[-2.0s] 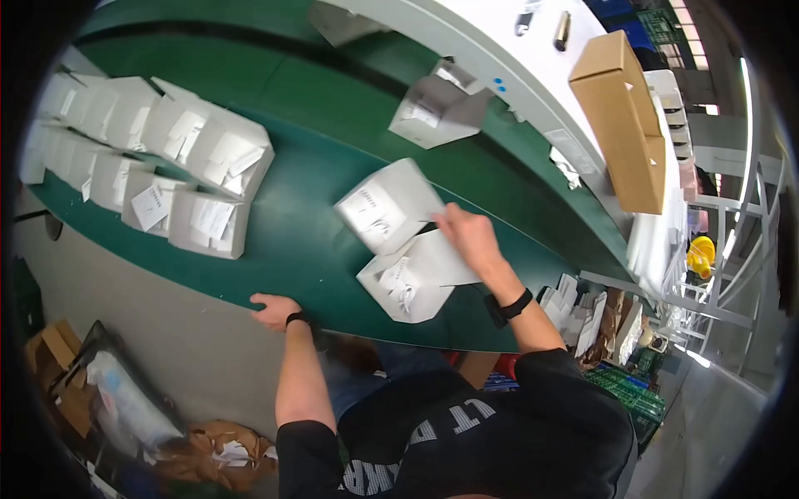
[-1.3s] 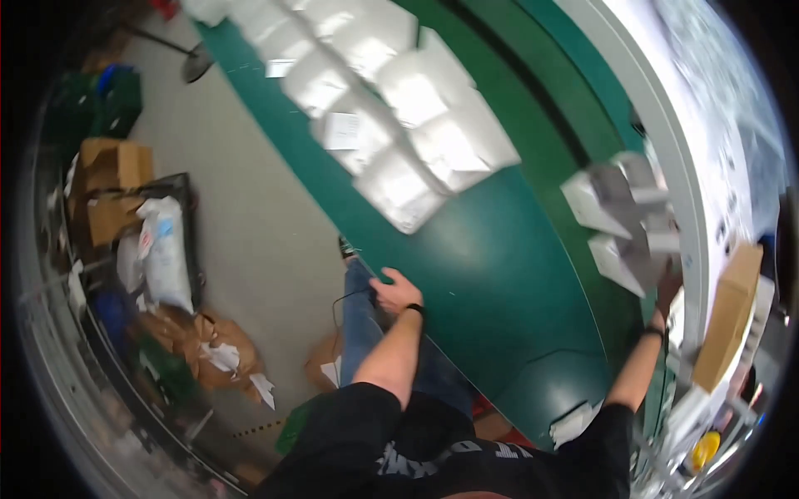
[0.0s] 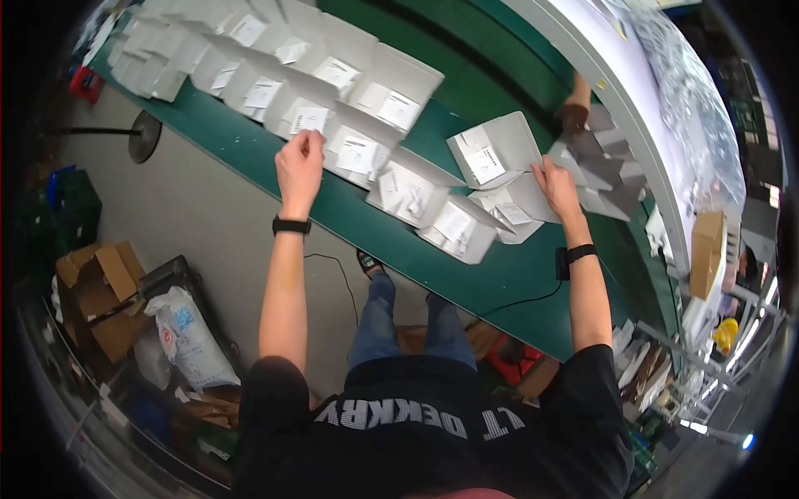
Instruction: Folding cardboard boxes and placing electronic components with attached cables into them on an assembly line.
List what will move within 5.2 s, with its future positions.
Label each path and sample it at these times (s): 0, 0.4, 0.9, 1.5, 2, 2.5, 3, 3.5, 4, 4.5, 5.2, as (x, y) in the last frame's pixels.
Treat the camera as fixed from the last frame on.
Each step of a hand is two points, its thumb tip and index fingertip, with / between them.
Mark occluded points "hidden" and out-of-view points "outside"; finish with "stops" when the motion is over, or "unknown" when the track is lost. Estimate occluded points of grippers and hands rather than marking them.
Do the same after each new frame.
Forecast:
white box with manual and cable: (493, 150) (563, 222) (612, 213) (586, 167) (586, 167) hidden hidden hidden hidden hidden hidden
white box with manual and cable: (514, 208) (551, 273) (601, 237) (603, 196) (603, 196) hidden hidden hidden hidden hidden hidden
white box with manual and cable: (407, 190) (399, 183) (466, 222) (553, 231) (603, 254) (582, 165) (582, 165) hidden hidden hidden hidden
white box with manual and cable: (459, 228) (465, 229) (496, 288) (549, 288) (573, 292) (594, 209) (596, 180) hidden hidden hidden hidden
white box with manual and cable: (393, 94) (393, 94) (393, 94) (393, 94) (393, 94) (393, 94) (393, 94) (412, 88) (417, 116) (484, 175) (456, 132)
white box with manual and cable: (340, 62) (340, 62) (340, 62) (340, 62) (340, 62) (340, 62) (340, 62) (350, 53) (365, 66) (461, 103) (409, 80)
left hand: (319, 132)/(317, 144) (436, 212)/(432, 196) (479, 256)/(482, 250) (537, 259)/(540, 252) (454, 172)/(438, 156) (316, 186)/(296, 187) (315, 196)/(303, 214) (320, 200)/(308, 212) (313, 203)/(305, 222) (317, 201)/(306, 219) (315, 208)/(306, 226)
right hand: (533, 165)/(545, 167) (586, 249)/(592, 255) (635, 216)/(639, 211) (574, 265)/(577, 265) (609, 277)/(609, 289) (634, 209)/(642, 202) (585, 202)/(588, 199) (373, 48)/(388, 37) (413, 52)/(435, 53) (506, 123)/(524, 136) (461, 78)/(480, 81)

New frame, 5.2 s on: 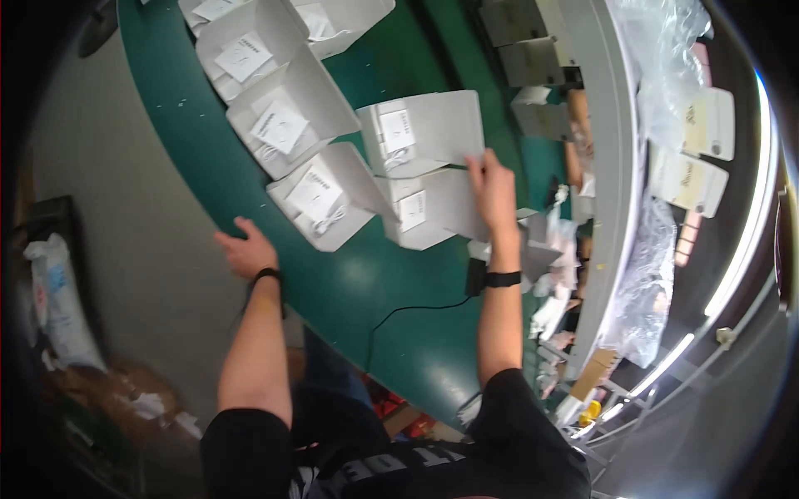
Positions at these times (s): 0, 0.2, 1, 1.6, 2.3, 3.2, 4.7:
white box with manual and cable: (431, 207) (440, 210) (414, 160) hidden hidden hidden hidden
white box with manual and cable: (418, 131) (437, 129) (383, 89) hidden hidden hidden hidden
white folding cardboard box: hidden hidden hidden (480, 403) (483, 403) (472, 430) (466, 425)
left hand: (238, 219)/(219, 233) (245, 213)/(224, 227) (234, 208)/(219, 221) (361, 327)/(387, 306) (401, 374)/(432, 351) (437, 432)/(446, 417) (456, 424)/(471, 426)
right hand: (472, 161)/(485, 174) (480, 158)/(493, 172) (418, 276)/(427, 265) (377, 412)/(379, 407) (460, 401)/(476, 395) (470, 431)/(471, 427) (464, 426)/(479, 415)

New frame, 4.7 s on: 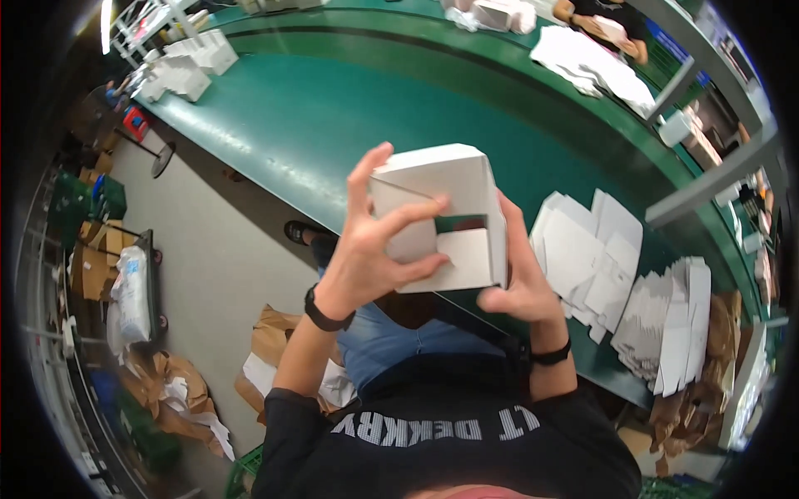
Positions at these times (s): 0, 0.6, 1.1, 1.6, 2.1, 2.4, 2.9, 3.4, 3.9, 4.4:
white folding cardboard box: (439, 218) (462, 211) (448, 161) (374, 98) stops
white folding cardboard box: (587, 259) (587, 259) (587, 259) (583, 257) (463, 215) (420, 245) (444, 225) (441, 229) (465, 229) (456, 226)
left hand: (437, 259)/(451, 207) (435, 284)/(475, 204) (397, 224)/(392, 188) (374, 173)/(366, 139) (421, 262)/(421, 194) (415, 256)/(395, 170) (419, 228)/(402, 187) (412, 261)/(434, 240) (453, 285)/(464, 256) (445, 291)/(446, 268)
right hand: (478, 261)/(493, 182) (471, 226)/(512, 159) (427, 231)/(414, 209) (570, 261)/(584, 230) (531, 258)/(525, 225) (477, 256)/(462, 215) (477, 250)/(501, 187) (481, 249)/(489, 179) (474, 280)/(508, 180) (479, 278)/(503, 170)

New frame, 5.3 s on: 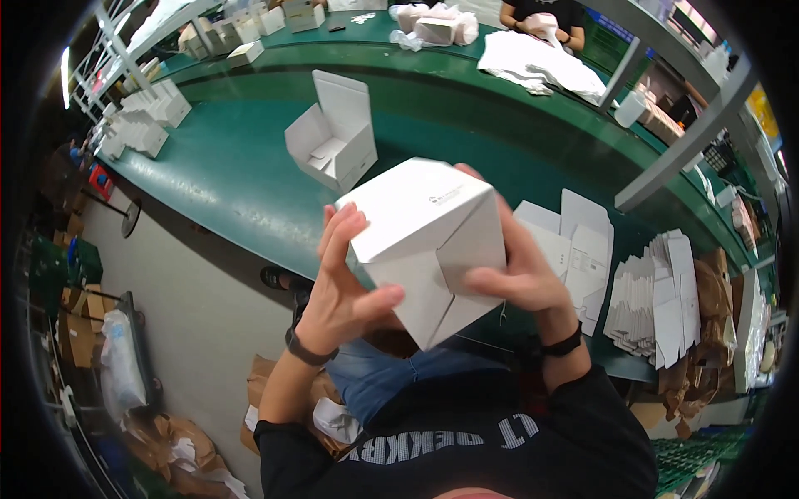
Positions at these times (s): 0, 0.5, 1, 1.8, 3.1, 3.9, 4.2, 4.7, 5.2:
white folding cardboard box: (332, 135) (328, 129) (315, 111) (315, 111) (315, 111) (315, 111) (312, 109) (296, 112) (294, 131)
white folding cardboard box: (424, 247) (391, 152) (348, 140) (348, 140) (348, 140) (348, 140) (341, 125) (357, 144) (357, 144)
white folding cardboard box: (572, 253) (572, 253) (595, 260) (615, 305) (522, 298) (467, 160) (445, 153) (439, 149) (439, 149)
white folding cardboard box: hidden hidden hidden (559, 260) (559, 260) (559, 260) (559, 260) (561, 267) (481, 244)
left hand: (409, 305)/(412, 281) (360, 168)/(338, 144) (327, 157)/(306, 136) unknown
right hand: (470, 258)/(469, 170) (401, 217)/(386, 193) (558, 255)/(569, 228) (472, 305)/(468, 221) (489, 298)/(517, 200) (427, 221)/(415, 181) (426, 217)/(423, 188) (534, 265)/(550, 239) (547, 278)/(529, 250)

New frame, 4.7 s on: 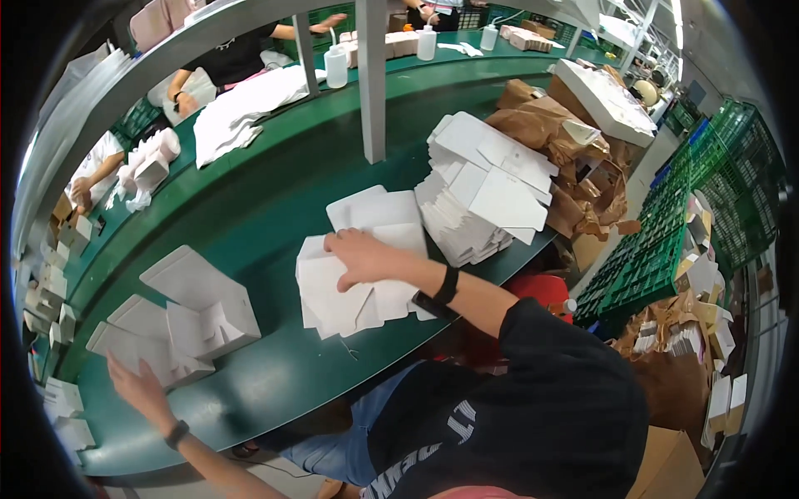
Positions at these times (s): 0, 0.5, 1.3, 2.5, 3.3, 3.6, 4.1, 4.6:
white folding cardboard box: (119, 349) (125, 373) (125, 373) (125, 373) (125, 373) (125, 372) (103, 377) (103, 388)
white folding cardboard box: (152, 339) (152, 339) (152, 339) (152, 339) (152, 339) (152, 339) (125, 365) (122, 372)
white folding cardboard box: (365, 262) (249, 352) (236, 402) (241, 369) (241, 341) (243, 239) (167, 310) (169, 309)
white folding cardboard box: hidden (349, 264) (349, 264) (349, 264) (349, 264) (349, 264) (349, 264) (345, 284)
left hand: (139, 363)/(114, 348) (238, 406)/(215, 373) (235, 373)/(178, 383) (298, 402)/(285, 378) (262, 380)/(199, 362) (154, 353)/(123, 361) (113, 391)/(95, 392) (268, 374)/(246, 353)
right hand: (340, 287)/(333, 254) (292, 342)/(273, 327) (336, 441)/(247, 331) (290, 349)/(265, 276) (304, 359)/(263, 265) (293, 286)/(273, 266) (237, 339)/(210, 317) (344, 281)/(330, 246)

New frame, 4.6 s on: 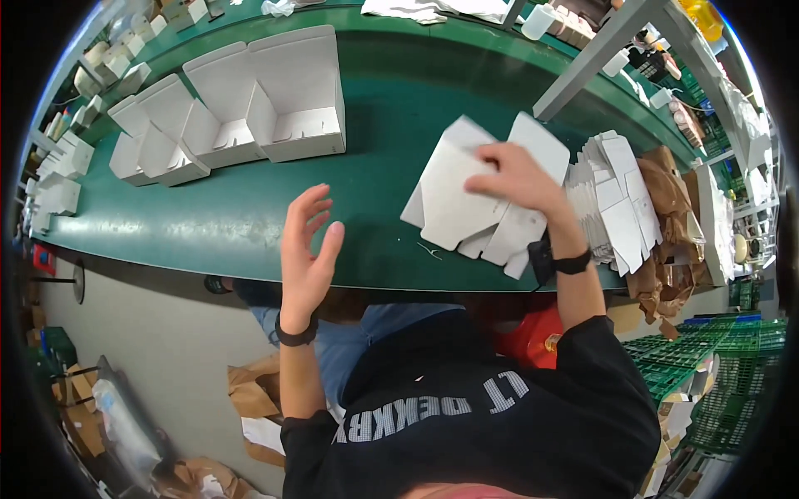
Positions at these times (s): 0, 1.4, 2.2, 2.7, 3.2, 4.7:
white folding cardboard box: (489, 193) (350, 207) (386, 215) (423, 88) (363, 76) (363, 76)
stack of flat white box blanks: (612, 202) (612, 202) (612, 202) (612, 202) (612, 202) (594, 197)
left hand: (345, 224)/(334, 189) (370, 251)/(379, 197) (387, 316)/(430, 267) (326, 213)/(321, 151) (362, 256)/(368, 194) (567, 202)/(538, 168)
right hand: (475, 190)/(478, 153) (397, 232)/(405, 141) (422, 222)/(415, 132) (409, 150)/(393, 113) (570, 169)/(565, 133) (629, 212)/(626, 210)

